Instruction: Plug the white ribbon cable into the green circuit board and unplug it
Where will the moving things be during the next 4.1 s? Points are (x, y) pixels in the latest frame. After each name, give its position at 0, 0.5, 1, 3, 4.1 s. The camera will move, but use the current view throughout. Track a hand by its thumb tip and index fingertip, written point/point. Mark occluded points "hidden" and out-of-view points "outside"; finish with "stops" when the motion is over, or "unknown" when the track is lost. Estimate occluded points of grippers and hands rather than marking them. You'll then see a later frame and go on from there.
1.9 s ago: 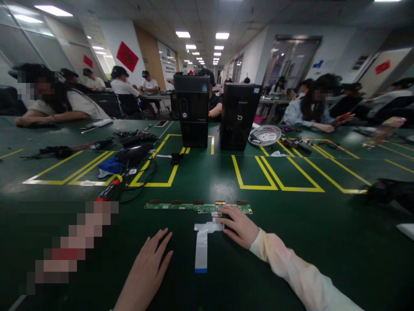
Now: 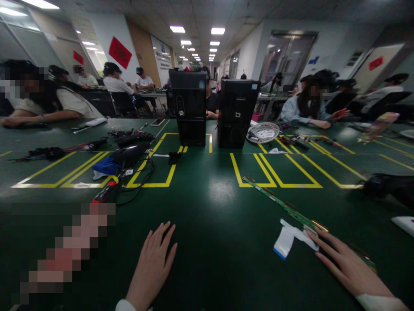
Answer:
long green circuit board: (293, 213) (323, 205) (336, 199) (339, 201) (339, 201)
white ribbon cable with blue tip: (287, 235) (311, 217) (318, 202) hidden (188, 261)
right hand: (318, 254)/(308, 233) (343, 246)/(331, 235) (337, 218)/(343, 213) unknown

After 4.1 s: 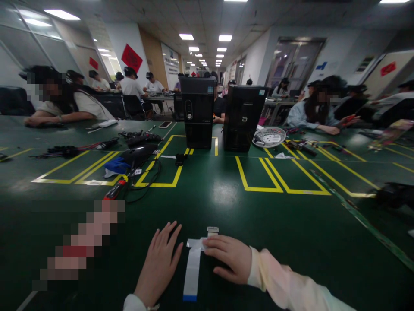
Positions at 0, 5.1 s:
long green circuit board: (354, 212) (254, 208)
right hand: (216, 274)/(205, 253) (288, 223)/(295, 213)

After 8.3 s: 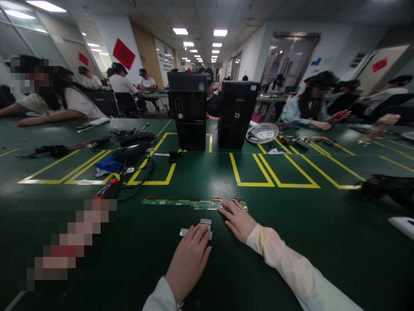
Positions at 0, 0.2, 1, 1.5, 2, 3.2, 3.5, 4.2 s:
white ribbon cable with blue tip: (192, 237) (198, 231) (200, 228) (199, 228) (199, 228) (199, 238) stops
left hand: (208, 246)/(213, 231) (215, 242)/(218, 226) (219, 239)/(218, 220) (219, 238)/(218, 220) (220, 237)/(218, 218) (166, 236)/(164, 221) (158, 236)/(157, 221) (160, 235)/(158, 220)

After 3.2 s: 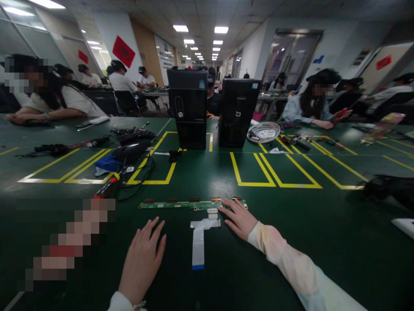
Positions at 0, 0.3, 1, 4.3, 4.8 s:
long green circuit board: (194, 205) (193, 205) (192, 205) (340, 203) (340, 203)
white ribbon cable with blue tip: (199, 238) (199, 238) (199, 239) (331, 223) (294, 231)
right hand: (226, 221)/(218, 208) (226, 220)/(218, 209) (218, 235)/(209, 218) (344, 221)/(347, 221) (306, 233)/(303, 221)

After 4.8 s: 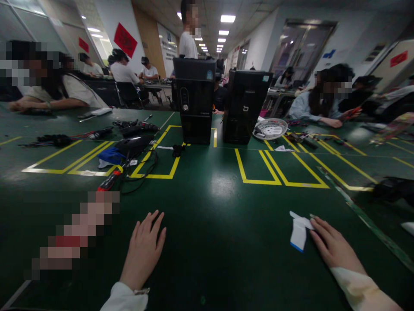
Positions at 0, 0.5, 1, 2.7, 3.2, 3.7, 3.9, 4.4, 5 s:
long green circuit board: (351, 204) (351, 204) (351, 204) hidden (316, 221) (226, 207) (210, 207) (195, 203) (197, 203)
white ribbon cable with blue tip: (299, 230) (201, 262) (180, 260) (182, 256) (182, 256) (182, 256) (182, 256) (182, 256) (189, 241)
left hand: (165, 230)/(163, 214) (164, 230)/(163, 214) (164, 229)/(163, 214) (164, 230)/(163, 214) (165, 230)/(163, 214) (165, 230)/(163, 214) (165, 230)/(163, 214) (165, 229)/(163, 214) (203, 259)/(211, 241)
right hand: (312, 233)/(308, 220) (220, 258)/(213, 237) (200, 259)/(192, 236) unknown

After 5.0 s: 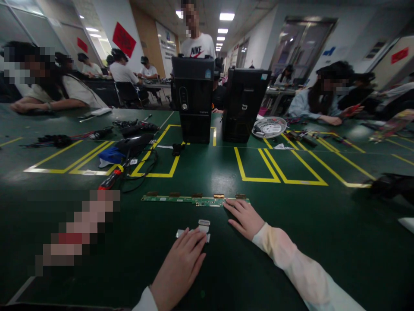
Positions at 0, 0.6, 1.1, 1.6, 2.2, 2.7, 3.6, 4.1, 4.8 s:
white ribbon cable with blue tip: (189, 238) (201, 225) stops
left hand: (202, 255)/(210, 237) (222, 240)/(222, 221) (221, 237)/(220, 218) (220, 237)/(219, 217) (219, 236)/(219, 215) (218, 235)/(220, 215) (225, 237)/(220, 214) (228, 235)/(219, 213) (218, 231)/(219, 216)

